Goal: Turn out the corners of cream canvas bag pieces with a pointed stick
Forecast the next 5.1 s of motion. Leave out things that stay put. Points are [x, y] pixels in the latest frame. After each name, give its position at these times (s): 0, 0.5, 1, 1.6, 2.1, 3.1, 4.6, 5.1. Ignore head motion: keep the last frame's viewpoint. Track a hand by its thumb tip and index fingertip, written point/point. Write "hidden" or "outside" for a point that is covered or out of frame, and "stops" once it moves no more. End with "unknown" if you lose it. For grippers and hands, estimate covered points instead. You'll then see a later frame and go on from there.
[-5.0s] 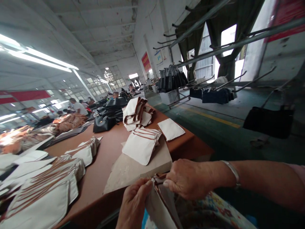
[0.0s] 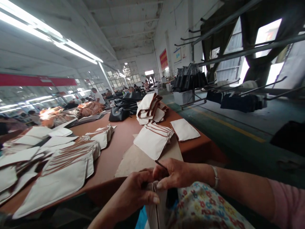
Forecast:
thin dark pointed stick: [161, 165] [166, 163] [169, 159] [172, 161] [174, 162] [179, 163] [179, 168] [179, 169]
cream canvas bag piece with brown trim: [156, 207] [163, 202] [165, 201] [166, 205] [173, 203] [177, 205] [181, 211] [180, 213]
left hand: [162, 202]/[158, 194] [160, 182]/[158, 190] [164, 178]/[159, 187] [164, 175]/[164, 191] [170, 183]/[163, 197] [165, 188]/[166, 186] [170, 190]/[169, 201] [165, 188]/[168, 197]
right hand: [159, 193]/[157, 184] [161, 179]/[164, 182] [162, 179]/[161, 178] [170, 188]/[168, 191] [170, 175]/[173, 184] [175, 188]/[173, 190] [176, 192]/[172, 195] [176, 191]/[175, 194]

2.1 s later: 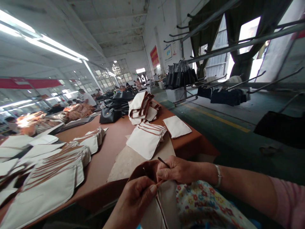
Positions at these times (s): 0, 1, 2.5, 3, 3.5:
thin dark pointed stick: [163, 163] [169, 163] [169, 168] [169, 168] [171, 166]
cream canvas bag piece with brown trim: [162, 205] [166, 207] [171, 212] stops
left hand: [159, 185]/[153, 200] [154, 191]/[156, 189] [160, 192]/[159, 203] [155, 190]/[158, 199] [160, 177]/[165, 199]
right hand: [158, 176]/[163, 185] [165, 189]/[164, 190] [166, 193]/[163, 195] [166, 192]/[166, 195] [170, 196]/[170, 192]

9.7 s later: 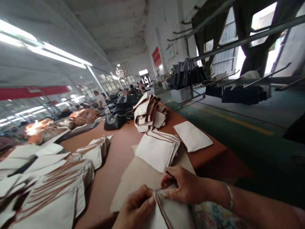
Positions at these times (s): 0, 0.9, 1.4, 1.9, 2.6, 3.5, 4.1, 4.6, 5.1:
thin dark pointed stick: [171, 176] [181, 178] [180, 182] [180, 181] [188, 206] [179, 165] [184, 177] [184, 176] [189, 179]
cream canvas bag piece with brown trim: [168, 211] outside outside outside outside outside outside [196, 228] outside
left hand: [159, 199]/[157, 210] [174, 211]/[173, 217] [177, 202]/[175, 216] [184, 211]/[178, 214] [186, 213]/[179, 211] [206, 226]/[201, 228] [185, 202]/[187, 209] [182, 199]/[180, 207] [190, 206]/[187, 215]
right hand: [168, 201]/[165, 191] [177, 196]/[179, 201] [178, 210]/[180, 205] [179, 203]/[180, 203] [200, 212]/[216, 225] [182, 171]/[191, 185] [189, 200]/[190, 202] [187, 201]/[185, 202] [189, 206]/[184, 204]

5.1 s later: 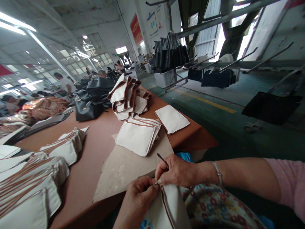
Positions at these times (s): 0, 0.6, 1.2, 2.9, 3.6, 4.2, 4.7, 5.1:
thin dark pointed stick: [163, 161] [176, 170] [168, 172] hidden [150, 166] [155, 169] [158, 167] [159, 167]
cream canvas bag piece with brown trim: [167, 207] [169, 211] [172, 210] hidden [149, 205] [157, 212] [159, 211] [163, 212]
left hand: [162, 185]/[159, 193] [162, 188]/[156, 199] [162, 192]/[159, 204] unknown
right hand: [161, 185]/[157, 184] [168, 181]/[161, 183] [164, 192]/[169, 190] unknown

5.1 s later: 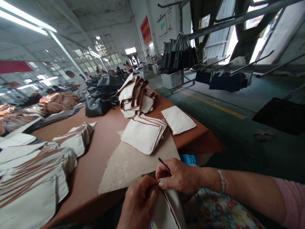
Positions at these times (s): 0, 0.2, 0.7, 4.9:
thin dark pointed stick: [164, 165] [167, 166] hidden [157, 127]
cream canvas bag piece with brown trim: [141, 136] [141, 136] [141, 136] [144, 144]
right hand: [162, 191]/[160, 184] [163, 187]/[161, 187] [171, 194]/[168, 198] [156, 135]/[158, 134]

